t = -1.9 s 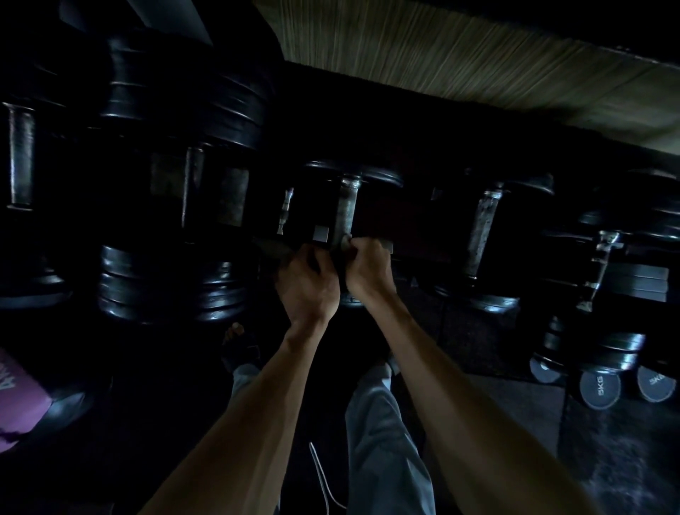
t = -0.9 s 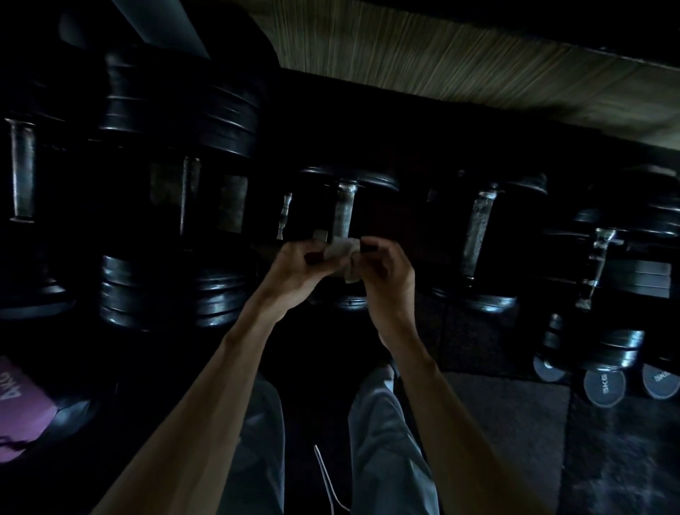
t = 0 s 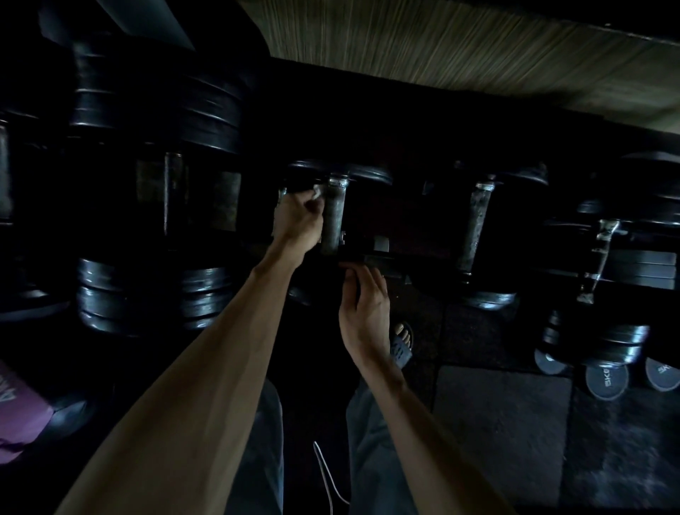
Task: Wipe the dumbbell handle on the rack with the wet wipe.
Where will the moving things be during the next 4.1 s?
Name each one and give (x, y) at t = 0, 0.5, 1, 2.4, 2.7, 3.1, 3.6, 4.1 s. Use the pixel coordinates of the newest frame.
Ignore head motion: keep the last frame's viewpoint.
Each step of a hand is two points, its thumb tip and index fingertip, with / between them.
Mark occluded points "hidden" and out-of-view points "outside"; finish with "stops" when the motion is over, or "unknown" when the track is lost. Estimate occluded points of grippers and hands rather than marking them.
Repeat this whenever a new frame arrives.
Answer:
white wet wipe: (317, 194) (316, 195) (323, 187) (321, 218) (319, 230) (322, 240) (327, 211) (314, 239)
left hand: (318, 197)/(326, 202) (317, 201)/(325, 217) (320, 193)/(326, 207) (318, 218)/(316, 213) (317, 234)/(315, 246) (319, 244)/(319, 253) (324, 218)/(326, 217) (298, 230)/(304, 238)
right hand: (353, 273)/(341, 264) (355, 275)/(339, 268) (353, 275)/(338, 271) (355, 277)/(338, 281) (355, 277)/(338, 282) (356, 277)/(338, 282) (354, 278)/(338, 282) (340, 255)/(355, 229)

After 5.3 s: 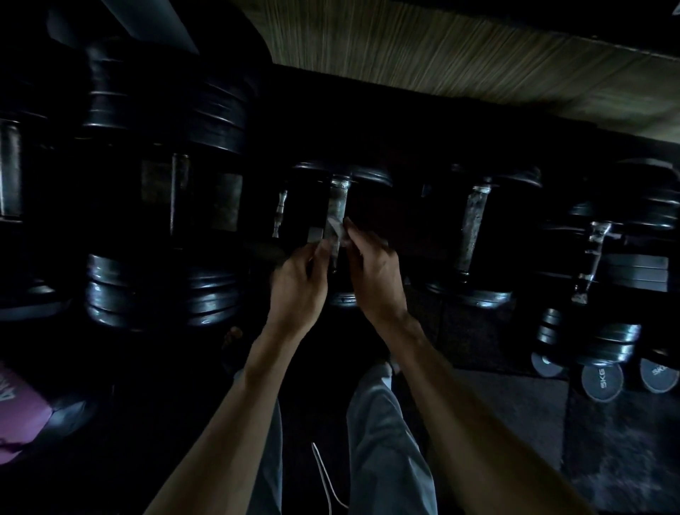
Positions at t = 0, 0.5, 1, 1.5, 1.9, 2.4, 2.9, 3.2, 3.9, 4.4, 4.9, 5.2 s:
white wet wipe: (335, 233) (323, 243) (331, 222) (332, 225) (363, 255) (448, 268) (507, 240) (490, 212) (480, 222) (483, 245) (485, 250) (485, 260)
left hand: (324, 241)/(334, 251) (307, 258)/(304, 248) (296, 258)/(296, 248) (301, 269)/(306, 263) (334, 264)/(321, 244) (440, 261)/(442, 259) (457, 244)/(454, 241) (457, 248)/(455, 249) (456, 246)/(453, 252) (458, 250)/(456, 252) (460, 253)/(459, 254) (461, 246)/(453, 245)
right hand: (347, 238)/(342, 217) (333, 251)/(330, 245) (333, 227)/(341, 229) (329, 227)/(344, 231) (361, 257)/(367, 262) (450, 271)/(451, 273) (512, 233)/(510, 231) (497, 204)/(488, 216) (484, 220)/(472, 226) (479, 239)/(473, 255) (488, 252)/(481, 263) (497, 253)/(483, 263)

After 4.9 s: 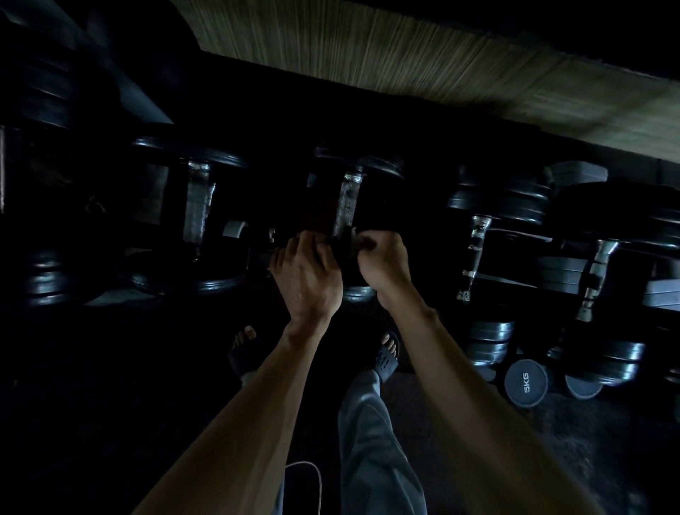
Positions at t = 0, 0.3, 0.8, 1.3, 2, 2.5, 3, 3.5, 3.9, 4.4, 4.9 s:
white wet wipe: (355, 242) (345, 251) (327, 227) (330, 206) (332, 218) (329, 230) (328, 232) (346, 248) (355, 190) (345, 208) (337, 259)
left hand: (318, 243)/(328, 246) (317, 236)/(321, 236) (330, 223)/(325, 226) (328, 208)/(333, 204) (329, 219)/(330, 225) (327, 231)/(324, 230) (324, 237)/(320, 226) (341, 250)/(341, 236) (312, 250)/(315, 240) (303, 254)/(312, 246) (303, 257)/(311, 253)
right hand: (359, 244)/(350, 255) (358, 244)/(343, 254) (362, 246)/(357, 238) (360, 271)/(348, 277) (361, 272)/(346, 279) (360, 273)/(348, 284) (361, 274)/(350, 287) (340, 264)/(349, 237) (366, 198)/(368, 177) (344, 223)/(344, 213) (343, 260)/(334, 253)

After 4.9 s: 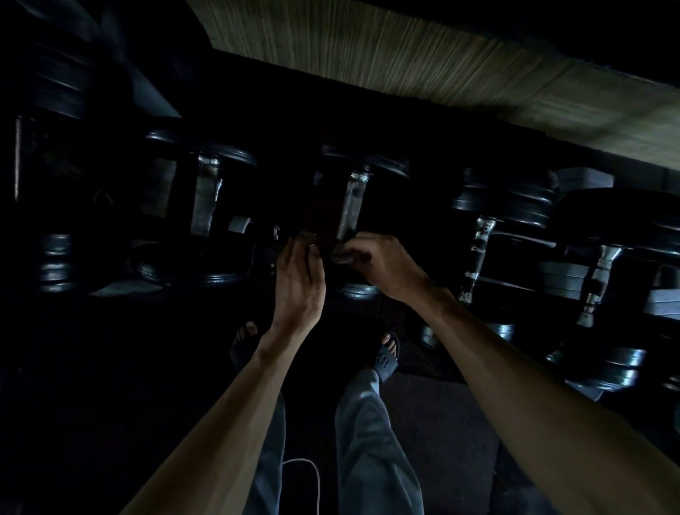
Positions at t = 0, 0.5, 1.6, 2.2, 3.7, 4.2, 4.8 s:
white wet wipe: (342, 256) (347, 230) (345, 208) (348, 212) (445, 296) (536, 280) (485, 277)
right hand: (348, 257)/(339, 250) (349, 247)/(348, 227) (343, 224)/(351, 223) (349, 225)/(354, 222) (443, 305)/(450, 283) (536, 277)/(544, 279) (488, 272)/(483, 287)

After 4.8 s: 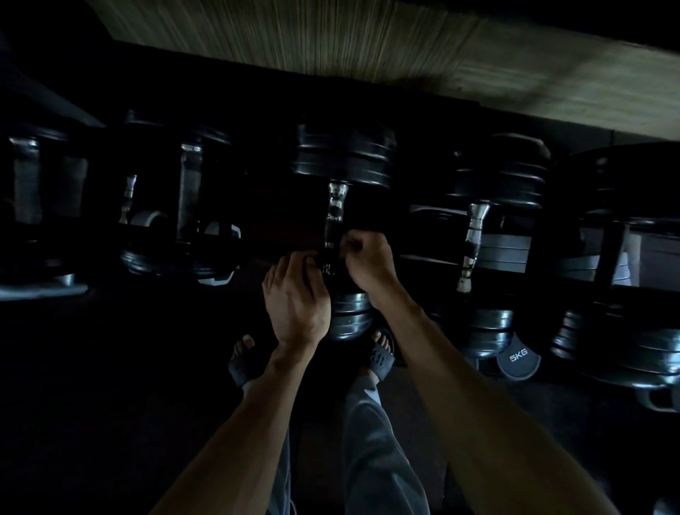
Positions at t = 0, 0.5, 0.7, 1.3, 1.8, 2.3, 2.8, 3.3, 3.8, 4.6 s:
white wet wipe: (343, 246) (344, 240) (348, 215) (347, 212) (347, 216) (342, 252) (332, 255) (320, 199) (322, 215) (320, 240)
left hand: (306, 263)/(319, 262) (308, 267)/(320, 265) (309, 266)/(322, 262) (309, 265)/(321, 261) (309, 268)/(321, 264) (309, 269)/(321, 269) (329, 257)/(323, 230) (322, 202)/(331, 215) (320, 217)/(326, 232) (319, 235)/(319, 253)
right hand: (346, 241)/(341, 257) (349, 232)/(340, 243) (350, 207)/(340, 211) (351, 201)/(341, 207) (350, 211)/(340, 215) (352, 248)/(339, 258) (349, 248)/(336, 241) (352, 270)/(344, 261) (356, 276)/(338, 283) (356, 277)/(340, 288)

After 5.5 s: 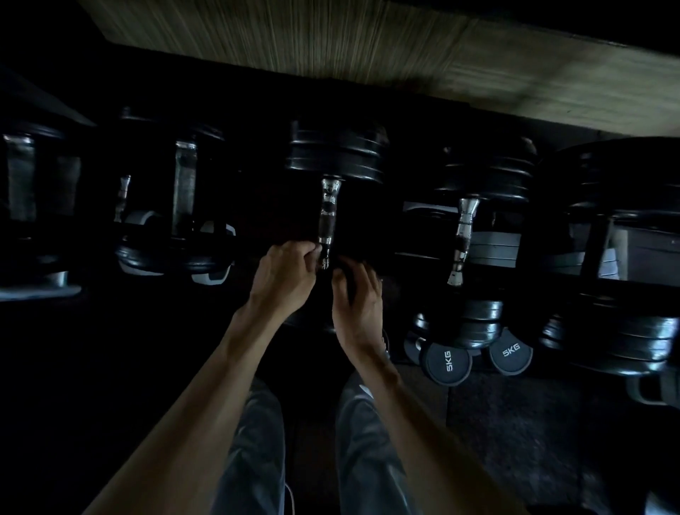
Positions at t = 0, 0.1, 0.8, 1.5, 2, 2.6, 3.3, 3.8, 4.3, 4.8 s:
white wet wipe: (318, 251) (323, 256) (323, 219) (320, 243) (322, 240) (320, 232) (325, 218) (325, 202) (368, 266) (438, 289)
left hand: (317, 244)/(314, 260) (326, 249)/(326, 261) (290, 261)/(305, 258) (289, 261)/(303, 259) (288, 261)/(304, 255) (289, 261)/(303, 255) (290, 261)/(304, 255) (289, 261)/(303, 256) (366, 263)/(362, 230) (399, 273)/(407, 268)
right hand: (338, 269)/(335, 256) (331, 270)/(347, 232) (331, 239)/(327, 225) (323, 255)/(332, 258) (322, 247)/(329, 250) (317, 225)/(331, 238) (324, 207)/(334, 220) (324, 189)/(333, 202) (382, 267)/(381, 250) (441, 287)/(457, 283)

